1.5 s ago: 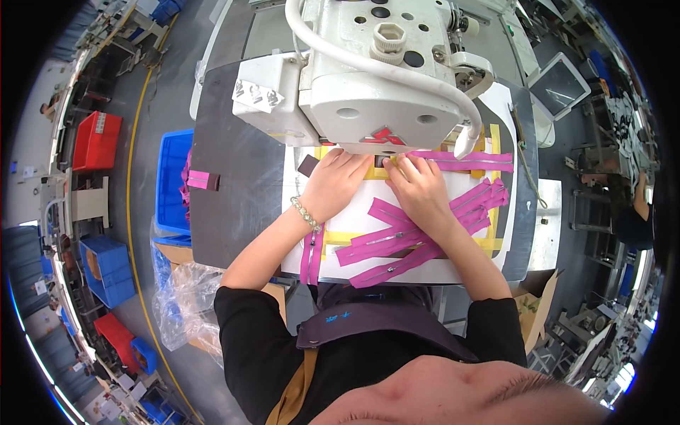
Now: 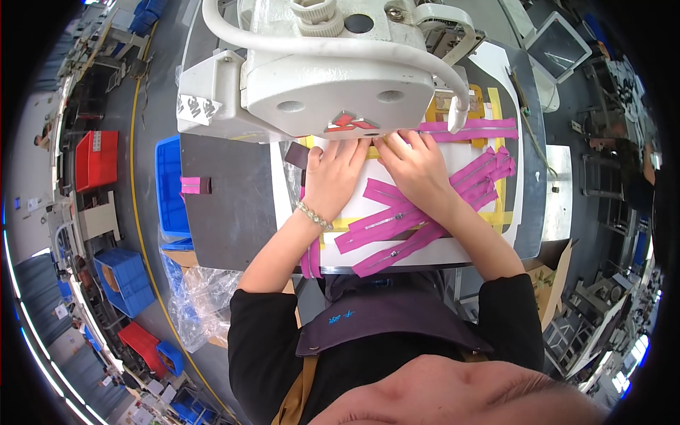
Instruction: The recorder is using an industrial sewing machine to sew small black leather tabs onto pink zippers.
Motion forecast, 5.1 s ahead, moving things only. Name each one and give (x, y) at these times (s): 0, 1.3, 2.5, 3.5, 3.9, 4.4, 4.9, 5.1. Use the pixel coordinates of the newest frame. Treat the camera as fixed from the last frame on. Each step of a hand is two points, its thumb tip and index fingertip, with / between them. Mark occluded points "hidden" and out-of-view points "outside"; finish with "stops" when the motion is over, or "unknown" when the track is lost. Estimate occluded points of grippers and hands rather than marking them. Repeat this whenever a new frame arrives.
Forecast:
pink zipper with dark tab: (455, 131) (461, 125) (451, 136) (455, 136) (447, 135) (456, 174) (455, 200) (400, 250)
pink zipper with dark tab: (310, 253) (310, 253) (310, 253) (310, 253) (310, 253) (310, 253) (312, 259) (305, 273)
left hand: (353, 157)/(365, 135) (351, 152)/(343, 132) (352, 168)/(332, 142) (338, 152)/(336, 152) (337, 150)/(336, 150) (337, 158)/(336, 155) (357, 209)/(362, 207) (336, 251)/(337, 254)
right hand: (391, 155)/(383, 139) (392, 154)/(395, 146) (397, 165)/(397, 154) (397, 135)/(408, 122) (395, 132)/(394, 134) (394, 169)/(402, 163) (415, 237)/(432, 238) (380, 310)/(389, 304)

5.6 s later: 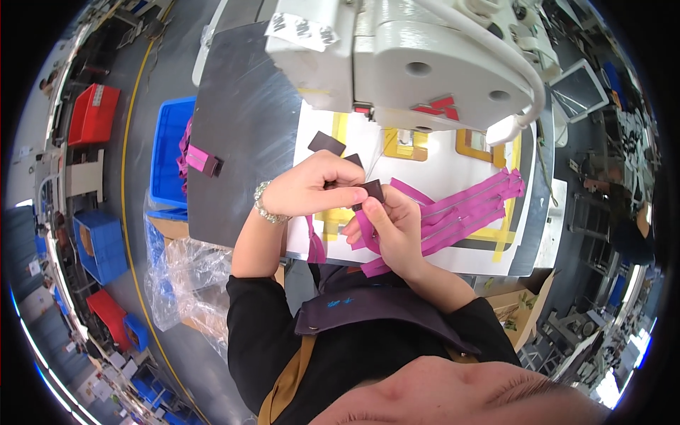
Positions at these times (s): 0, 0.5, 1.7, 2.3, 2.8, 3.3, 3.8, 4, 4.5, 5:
pink zipper with dark tab: (369, 228) (369, 224) (365, 223) (367, 223) (366, 220) (370, 221) (370, 219) (374, 215) (322, 250) (348, 238)
pink zipper with dark tab: (314, 240) (318, 234) (323, 232) (322, 232) (322, 230) (321, 228) (320, 230) (322, 217) (297, 206) (319, 211)
left hand: (362, 194)/(345, 201) (363, 183)/(336, 184) (360, 184)/(331, 181) (363, 182)/(334, 182) (362, 177)/(334, 184) (351, 149)/(338, 178) (362, 166)/(342, 182) (325, 130)/(343, 160) (262, 119)/(331, 146) (313, 120)/(340, 145)
right hand: (367, 202)/(354, 206) (361, 205)/(359, 210) (358, 206)/(353, 211) (362, 204)/(352, 204) (367, 199)/(360, 209) (372, 195)/(366, 210) (372, 193)/(367, 208) (375, 187)/(365, 200) (333, 229)/(314, 234) (353, 212)/(341, 217)

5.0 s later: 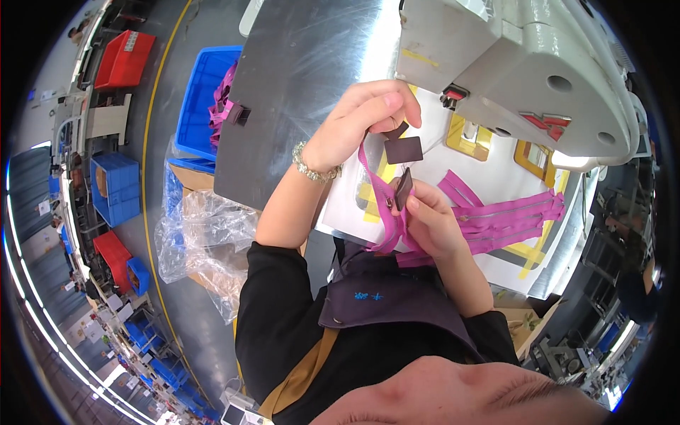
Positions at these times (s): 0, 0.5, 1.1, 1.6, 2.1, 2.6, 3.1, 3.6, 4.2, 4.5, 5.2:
pink zipper with dark tab: (397, 225) (402, 228) (402, 232) (380, 238) (381, 238) (386, 241) (395, 230) (402, 214) (395, 212) (399, 192) (296, 183)
pink zipper with dark tab: (381, 193) (371, 185) (358, 177) (332, 180) (335, 179) (337, 179) (341, 184) (343, 199) (363, 204) (336, 189) (286, 170)
small dark leather tab: (396, 130) (388, 120) (381, 118) (374, 119) (379, 119) (382, 121) (384, 122) (391, 121) stops
left hand: (395, 90)/(412, 124) (365, 120)/(370, 107) (340, 139)/(353, 114) (345, 136)/(351, 114) (346, 137)/(356, 119) (348, 132)/(359, 121) (346, 122)/(356, 113) (373, 148)/(366, 155) (375, 173)/(363, 166) (347, 141)/(330, 143) (285, 120)/(293, 94)
right hand: (407, 199)/(393, 201) (408, 217)/(402, 221) (412, 226)/(411, 224) (390, 233)/(392, 231) (392, 234)/(397, 231) (394, 235)/(393, 232) (398, 218)/(392, 218) (408, 190)/(394, 196) (395, 189)/(382, 187) (420, 245)/(414, 202) (339, 291)/(314, 261)

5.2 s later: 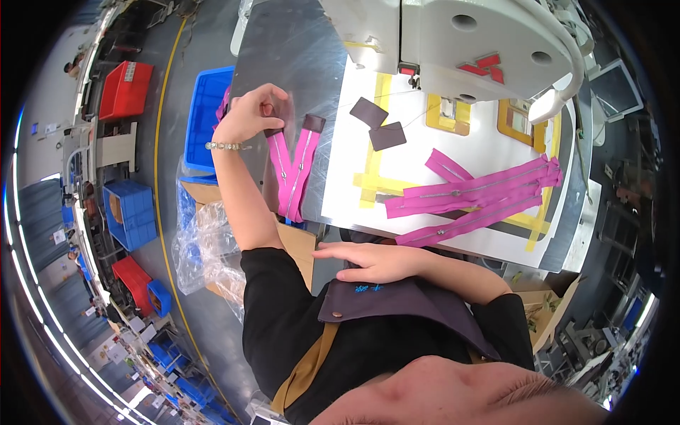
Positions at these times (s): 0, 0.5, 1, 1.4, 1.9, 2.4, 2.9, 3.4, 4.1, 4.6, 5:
pink zipper with dark tab: (283, 170) (270, 176) stops
small dark leather tab: (388, 136) (388, 136) (394, 137) (408, 153) (430, 210) (445, 206) (454, 193) (462, 192) (473, 195) (468, 187) (470, 184)
left hand: (278, 126)/(282, 102) (349, 134)/(361, 111) (383, 150)/(390, 132) (392, 163)/(397, 152) (410, 232)/(430, 222) (431, 203)/(422, 201) (437, 190)/(426, 192) (447, 189)/(440, 190) (461, 196)/(458, 192) (459, 190)/(453, 188) (462, 185)/(455, 185)
right hand: (341, 278)/(316, 252) (420, 250)/(406, 229) (417, 218)/(412, 190) (424, 221)/(422, 201) (436, 210)/(435, 214) (442, 220)/(444, 212) (456, 205)/(455, 199) (461, 204)/(462, 199) (470, 204)/(472, 198) (469, 196)/(470, 191) (467, 194)/(469, 189)

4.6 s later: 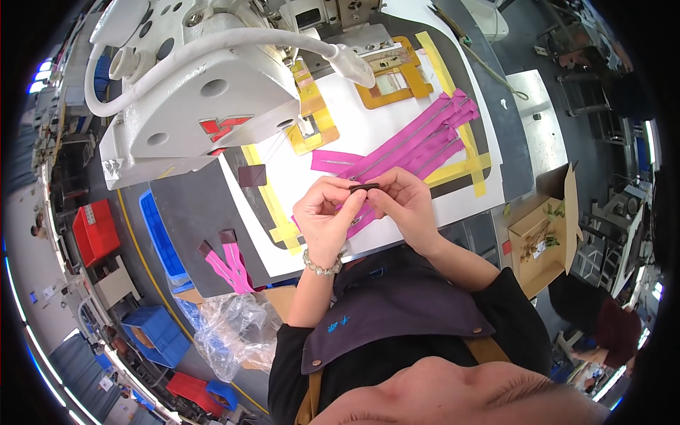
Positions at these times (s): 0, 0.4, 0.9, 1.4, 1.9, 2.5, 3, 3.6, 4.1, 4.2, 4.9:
small dark leather tab: (364, 187) (363, 184) (364, 184) (369, 196) (367, 195) (371, 248) (350, 213) (317, 132) stops
left hand: (360, 194)/(352, 196) (358, 189)/(350, 193) (360, 188)/(350, 191) (367, 200)/(358, 210) (368, 199)/(352, 215) (372, 253)/(347, 256) (353, 220)/(353, 217) (314, 154)/(305, 158) (318, 155)/(309, 135) (319, 155)/(310, 134) (315, 159)/(309, 141)
right hand: (372, 193)/(372, 187) (369, 193)/(370, 186) (372, 192)/(372, 186) (376, 199)/(375, 196) (374, 198)/(374, 196) (379, 249)/(384, 244) (360, 221)/(368, 222) (320, 138)/(335, 142) (313, 126)/(328, 132) (314, 127)/(330, 131) (352, 134)/(329, 132)

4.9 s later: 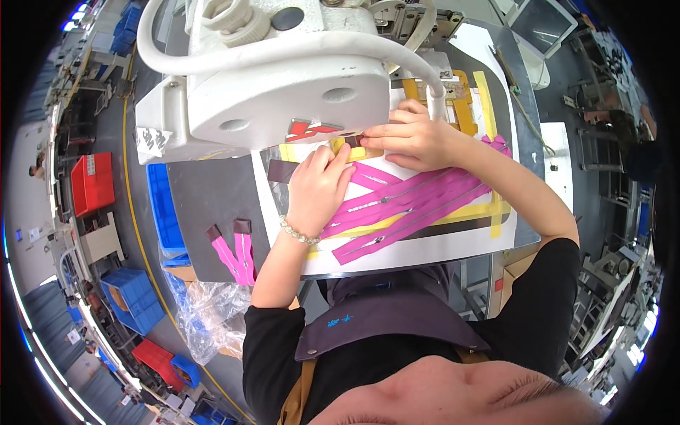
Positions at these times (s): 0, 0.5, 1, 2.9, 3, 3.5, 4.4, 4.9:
pink zipper: (414, 221) (414, 221) (414, 221) (418, 243) (415, 242) (417, 136) (426, 123) (432, 124)
left hand: (350, 169)/(349, 149) (344, 164)/(340, 149) (351, 169)/(352, 161) (369, 258)/(370, 253) (370, 256)/(373, 252) (400, 191)/(410, 164) (417, 191)/(401, 144) (405, 206)/(408, 170)
right hand: (392, 152)/(371, 145) (394, 150)/(368, 144) (385, 152)/(369, 144) (402, 257)/(403, 246) (413, 251)/(417, 242) (453, 128)/(458, 136) (478, 124)/(489, 114) (391, 101)/(382, 90)

